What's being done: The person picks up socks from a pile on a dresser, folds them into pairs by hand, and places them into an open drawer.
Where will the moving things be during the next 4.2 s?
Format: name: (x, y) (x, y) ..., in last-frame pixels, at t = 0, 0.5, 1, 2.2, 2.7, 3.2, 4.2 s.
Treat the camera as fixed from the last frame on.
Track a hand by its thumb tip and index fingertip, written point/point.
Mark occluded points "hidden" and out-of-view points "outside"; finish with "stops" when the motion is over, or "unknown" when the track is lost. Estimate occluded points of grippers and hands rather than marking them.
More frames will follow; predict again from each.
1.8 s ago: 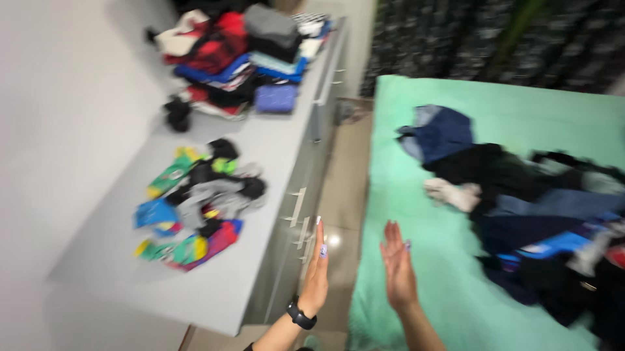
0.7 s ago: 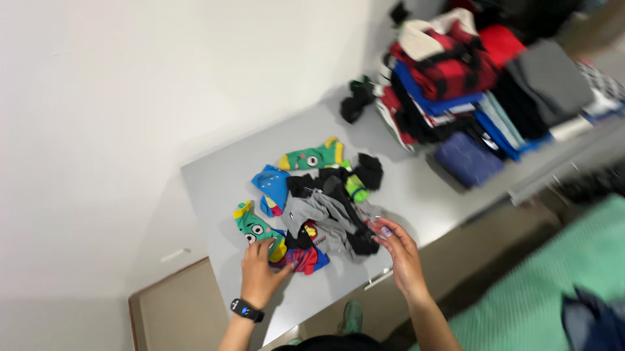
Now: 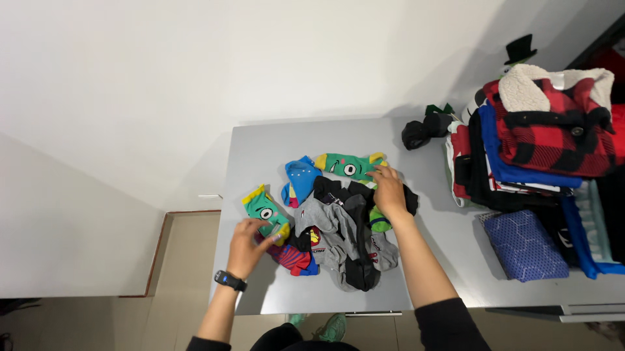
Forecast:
green and yellow monster sock: (266, 213) (271, 220) (281, 209) (288, 213) (302, 246) (296, 281) (306, 263)
green and yellow monster sock: (350, 167) (367, 166) (315, 226) (308, 211) (313, 233) (295, 287) (306, 266)
left hand: (275, 235)/(270, 225) (264, 204)/(254, 195) (269, 206)/(267, 200) (297, 239)/(297, 235) (295, 251)/(294, 245) (321, 248)/(307, 252) (284, 253)/(294, 239)
right hand: (377, 189)/(366, 174) (380, 181)/(387, 176) (333, 209)/(334, 205) (305, 239)/(306, 222) (321, 241)/(320, 222) (296, 287)/(294, 289) (303, 282)/(317, 246)

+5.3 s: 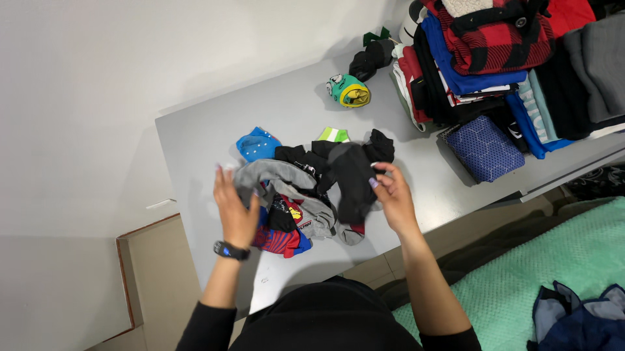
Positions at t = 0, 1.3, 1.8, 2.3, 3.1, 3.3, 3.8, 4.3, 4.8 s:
light gray sock with red print: (311, 214) (289, 209) (302, 231) (308, 231) (312, 255) (311, 243) (374, 124) (369, 116) (369, 116)
light gray sock with red print: (352, 229) (363, 188) (314, 224) (315, 229) (315, 257) (313, 245) (374, 124) (369, 116) (369, 116)
black sock with purple print: hidden hidden (286, 203) (286, 203) (286, 203) (286, 203) (286, 203) (289, 206) (252, 206)
black sock with purple print: hidden (314, 206) (314, 206) (314, 206) (314, 206) (314, 206) (314, 206) (314, 206) (323, 233)
black sock with dark gray toe: (353, 182) (334, 166) stops
plain gray sock: (270, 175) (259, 201) stops
left hand: (254, 193)/(231, 169) (281, 204)/(284, 201) (297, 223)/(296, 222) (307, 232)/(305, 227) (299, 231)/(309, 233) (298, 218)/(300, 221) (288, 213)/(287, 207) (282, 226)/(284, 211) (228, 196)/(238, 183)
right hand: (370, 183)/(374, 166) (360, 192)/(367, 178) (318, 228)/(322, 223) (323, 219)/(315, 213) (334, 240)/(314, 232) (323, 245)/(314, 212) (386, 146)/(395, 131) (325, 225)/(322, 204) (344, 187)/(342, 187)

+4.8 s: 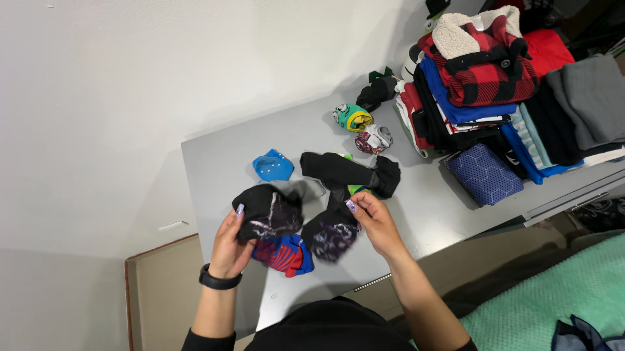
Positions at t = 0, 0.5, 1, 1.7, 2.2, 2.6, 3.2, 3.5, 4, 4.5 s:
black sock with purple print: (269, 213) (271, 236) (292, 223) (297, 224) (297, 220) (307, 249) (322, 287) (301, 246) (303, 237) (316, 235)
black sock with purple print: (332, 234) (350, 253) stops
left hand: (244, 209)/(254, 198) (244, 213)/(262, 206) (256, 220)/(242, 210) (304, 237)/(303, 229) (312, 254)/(303, 235) (293, 232)/(300, 221) (309, 305)/(322, 293) (305, 269)/(308, 257) (295, 254)/(300, 241) (286, 261)/(295, 248)
right hand: (350, 204)/(349, 205) (303, 253)/(306, 214) (327, 221)/(330, 206) (314, 232)/(309, 224) (330, 238)/(318, 218) (323, 264)/(309, 258) (306, 249)/(300, 252) (322, 221)/(313, 225) (333, 223)/(335, 225) (363, 201)/(362, 203)

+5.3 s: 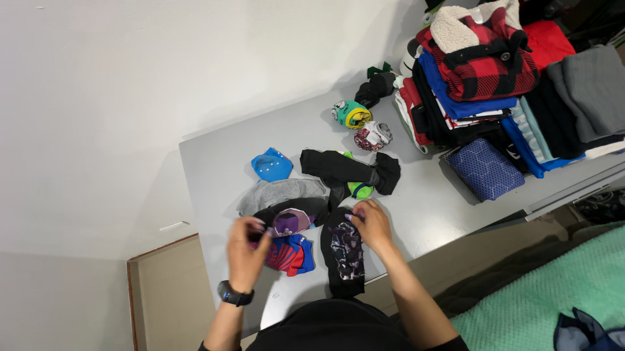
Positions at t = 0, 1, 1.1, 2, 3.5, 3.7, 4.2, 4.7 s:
black sock with purple print: (344, 252) (318, 219) (317, 219) (321, 239) (329, 279) (328, 257) (322, 238) (317, 242)
left hand: (266, 232)/(258, 224) (308, 244)/(298, 213) (312, 249)/(301, 222) (308, 252)/(299, 233) (304, 292)/(326, 268) (308, 274)/(319, 265) (273, 257)/(273, 258) (275, 243)/(264, 233)
right hand: (348, 216)/(353, 214) (310, 254)/(316, 229) (312, 251)/(314, 233) (333, 231)/(324, 222) (305, 239)/(315, 248) (319, 220)/(311, 233) (364, 197)/(360, 200) (354, 229)/(353, 225)

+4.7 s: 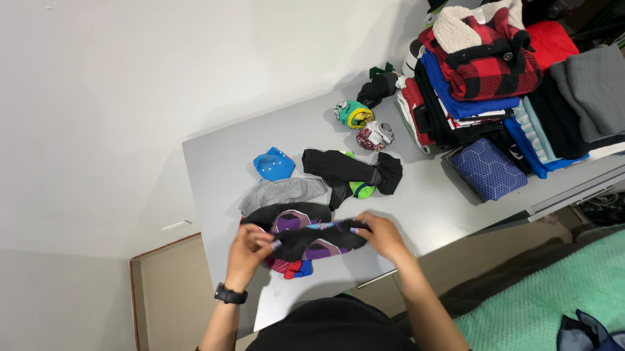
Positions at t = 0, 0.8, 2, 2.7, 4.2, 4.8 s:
black sock with purple print: (288, 217) (274, 230) (302, 247) (308, 268) (422, 148) (408, 148)
black sock with purple print: (317, 241) (302, 236) (309, 246) (310, 270) (418, 151) (408, 148)
black sock with dark gray toe: (340, 166) (340, 166) (340, 166) (340, 166) (351, 172) (349, 202)
plain black sock: (339, 192) (339, 192) (339, 192) (339, 192) (339, 192) (354, 197)
left hand: (276, 243)/(266, 233) (273, 241)/(268, 241) (304, 243)/(303, 242) (291, 276)/(299, 276) (327, 191)/(332, 164) (338, 198)/(336, 191)
right hand: (356, 230)/(355, 225) (308, 240)/(301, 230) (321, 256)/(315, 252) (309, 243)/(313, 245) (417, 170)/(422, 162) (361, 226)/(353, 189)

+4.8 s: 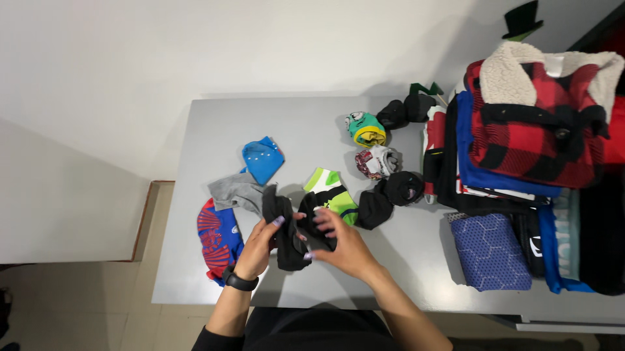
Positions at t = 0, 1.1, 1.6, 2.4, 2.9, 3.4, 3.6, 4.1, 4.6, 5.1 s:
black sock with dark gray toe: (283, 229) (258, 236) (262, 236) (264, 250) (255, 272) (258, 305) (248, 252) (260, 242) (287, 253) (277, 250)
plain black sock: (314, 219) (259, 262) (259, 262) (259, 262) (259, 262) (259, 262) (259, 262) (259, 262) (259, 262) (290, 264)
left hand: (288, 216)/(296, 206) (267, 267)/(272, 232) (262, 248)/(265, 243) (275, 253)/(273, 249) (256, 250)/(267, 234) (260, 295)/(264, 286) (250, 278)/(268, 245) (244, 269)/(240, 262) (278, 269)/(280, 243) (269, 262)/(268, 237)
right hand: (308, 252)/(319, 210) (274, 255)/(274, 237) (285, 252)/(287, 249) (297, 242)/(286, 231) (291, 267)/(270, 257) (256, 249)/(257, 249) (294, 229)/(274, 228) (330, 204)/(326, 205) (328, 263)/(328, 234) (348, 244)/(347, 228)

